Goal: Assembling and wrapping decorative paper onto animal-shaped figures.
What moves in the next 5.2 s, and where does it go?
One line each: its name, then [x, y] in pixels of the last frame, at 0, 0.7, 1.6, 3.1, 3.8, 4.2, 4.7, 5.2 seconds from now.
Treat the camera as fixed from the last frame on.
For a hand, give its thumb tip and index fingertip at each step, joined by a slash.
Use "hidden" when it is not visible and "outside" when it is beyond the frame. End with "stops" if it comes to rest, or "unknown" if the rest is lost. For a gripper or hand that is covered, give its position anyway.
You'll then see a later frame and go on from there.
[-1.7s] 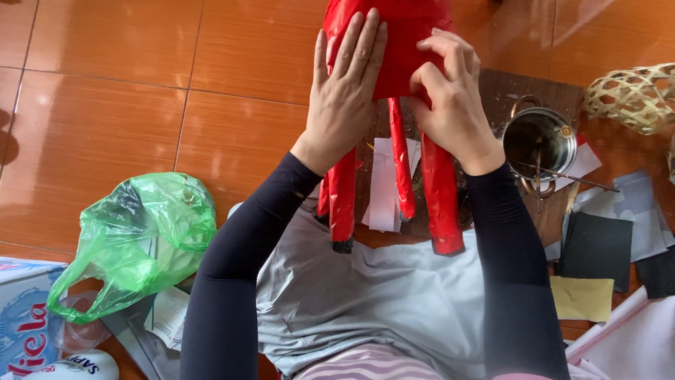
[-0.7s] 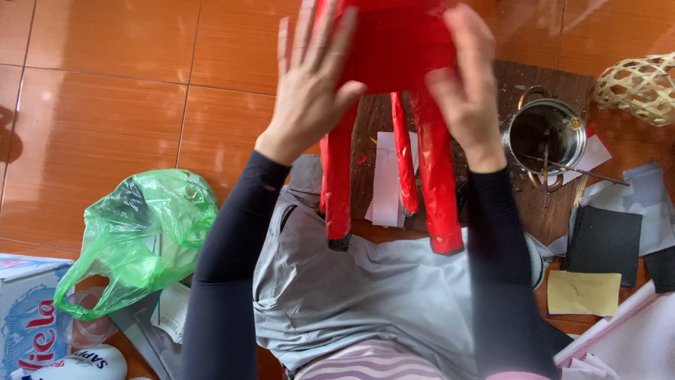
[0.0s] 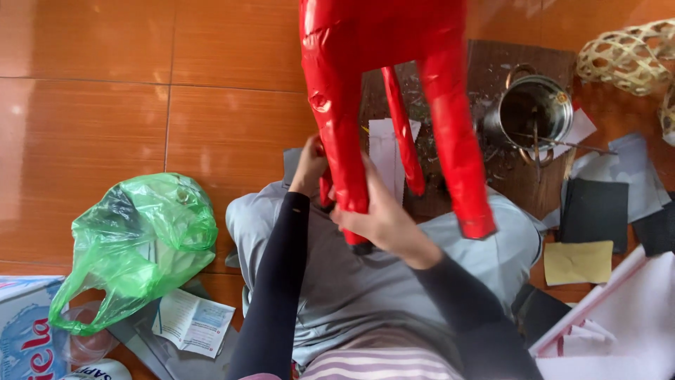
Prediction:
red paper horse figure: [382, 42] [406, 63] [400, 62] [385, 55] [394, 56] [408, 39] [402, 22] [401, 22]
left hand: [335, 152]/[326, 134] [310, 150]/[293, 136] [270, 61]/[267, 46] [311, 151]/[303, 124] [315, 143]/[301, 128] [315, 140]/[297, 121] [316, 92]/[294, 47] [308, 80]/[297, 59]
right hand: [338, 214]/[349, 147] [407, 146]/[414, 136] [400, 140]/[408, 132] [413, 129]/[418, 124] [416, 130]/[430, 112] [416, 166]/[424, 165] [406, 168]/[415, 165] [404, 168]/[412, 165]

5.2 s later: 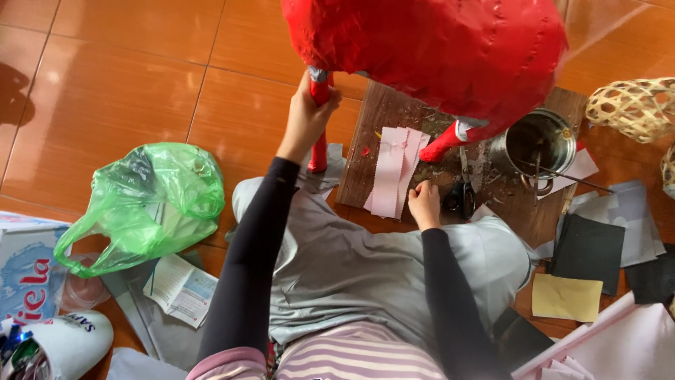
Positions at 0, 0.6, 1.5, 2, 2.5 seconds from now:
red paper horse figure: [427, 53] [414, 52] hidden hidden [88, 93]
left hand: [334, 92]/[327, 72] [315, 92]/[331, 72] unknown
right hand: [411, 190]/[419, 188] [416, 186]/[422, 177] [431, 189]/[436, 180] [437, 187]/[442, 180] [439, 189]/[444, 181]

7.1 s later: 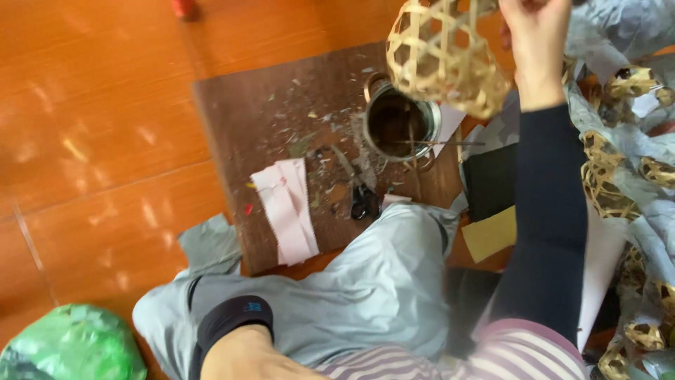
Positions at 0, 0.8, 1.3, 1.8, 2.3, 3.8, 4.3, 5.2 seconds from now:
bamboo animal frame with grey paper: [454, 47] [189, 144] [221, 144] [270, 131] [280, 130] [153, 171] [175, 136] [175, 136]
black paper square: [491, 182] [491, 182] [491, 182] [491, 182] [491, 182] [491, 182] [491, 182] [506, 186]
right hand: outside outside [288, 272]/[277, 261] [344, 190]/[349, 177] [328, 194]/[337, 189] [291, 260]/[285, 247] [454, 222]/[453, 226] [484, 205]/[486, 206]

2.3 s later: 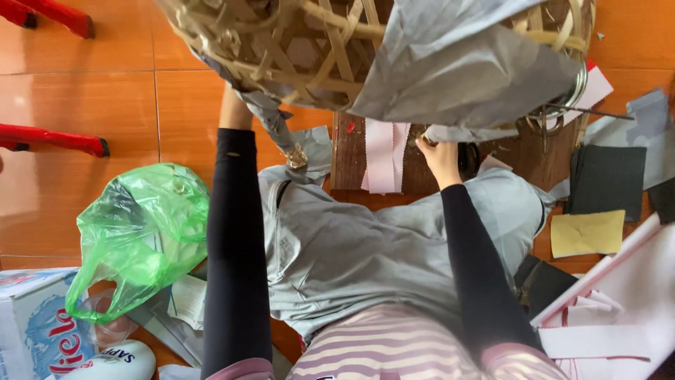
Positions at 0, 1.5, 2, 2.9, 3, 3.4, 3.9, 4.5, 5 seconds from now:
bamboo animal frame with grey paper: [390, 58] [274, 52] [306, 22] stops
black paper square: [607, 180] [607, 180] [607, 180] [609, 192] [612, 190] [609, 186] [609, 184] [561, 211] [378, 222]
left hand: [255, 68]/[256, 62] [347, 162]/[321, 132] [366, 231]/[371, 234] [385, 267]/[385, 284] [385, 267]/[385, 285] [385, 268]/[384, 285] [388, 266]/[387, 285] [396, 258]/[405, 251] [354, 209]/[366, 209]
right hand: [416, 138]/[426, 137] [373, 182]/[367, 169] [546, 205]/[542, 209] [573, 205]/[574, 207] [575, 203]/[576, 209] [589, 207]/[597, 207] [590, 200]/[584, 215] [513, 230]/[517, 235] [398, 219]/[402, 211]

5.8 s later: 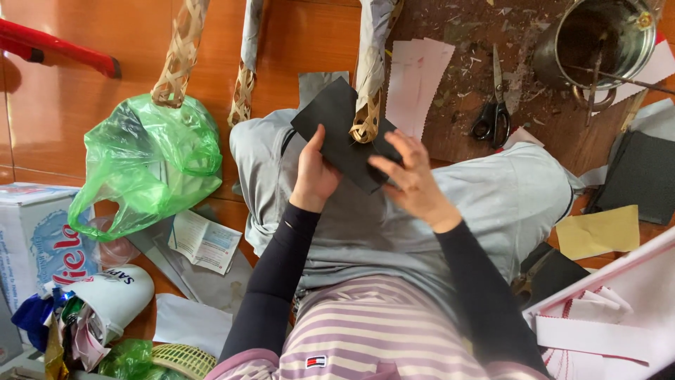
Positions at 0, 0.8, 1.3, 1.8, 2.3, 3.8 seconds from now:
bamboo animal frame with grey paper: [371, 32] [371, 32] [371, 32] [371, 32] [368, 25] outside
black paper square: [346, 135] [360, 123] [348, 118] [360, 114] [372, 126] [355, 123]
left hand: [320, 126]/[344, 118] [359, 132]/[352, 120] [359, 130]/[355, 120] [365, 100]/[334, 78] [381, 107]/[350, 55] [371, 104]/[374, 101]
right hand: [397, 168]/[377, 155] [387, 161]/[397, 114] [374, 117]/[379, 106] [370, 100]/[377, 103] [400, 117]/[393, 112] [371, 107]/[372, 101]

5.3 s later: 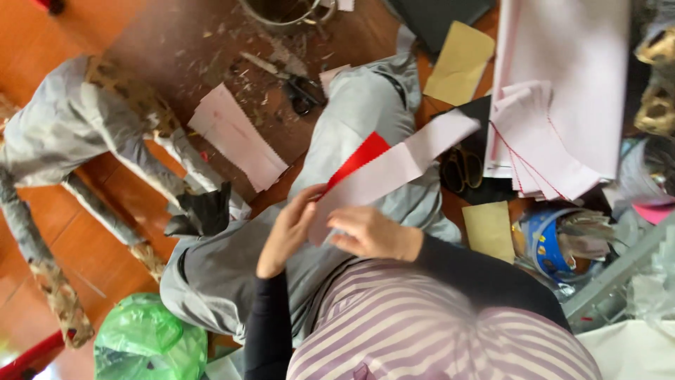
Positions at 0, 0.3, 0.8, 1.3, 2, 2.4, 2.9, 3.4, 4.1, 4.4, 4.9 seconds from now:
bamboo animal frame with grey paper: [72, 118] [72, 118] [72, 118] [72, 118] [72, 118] [72, 118] [72, 118] [138, 124] [145, 129] [140, 131] [137, 142]
black paper square: [202, 211] [202, 211] [202, 211] [202, 211] [202, 211] [202, 211] [202, 211] [189, 194] [190, 208] [179, 210] hidden
red and white serrated paper strip: [380, 174] [363, 174] [422, 183] [441, 161] outside [386, 33] [304, 97] [306, 104] [277, 130] [275, 132] [261, 141]
left hand: [313, 204]/[319, 184] [326, 200]/[321, 176] [355, 222]/[360, 192] [342, 208]/[333, 204] [321, 203]/[314, 184] [316, 200]/[312, 188] [254, 211]/[264, 196] [223, 181]/[225, 173] [227, 182]/[229, 182] [196, 206]/[196, 204] [217, 207]/[218, 199]
right hand: [336, 232]/[336, 224] [394, 137]/[400, 125] [506, 107]/[510, 97] [352, 198]/[342, 180] outside [297, 18]/[286, 9] [270, 138]/[243, 124] [283, 170]/[271, 155] [226, 189]/[211, 170] [230, 186]/[219, 167] [222, 203]/[198, 184]

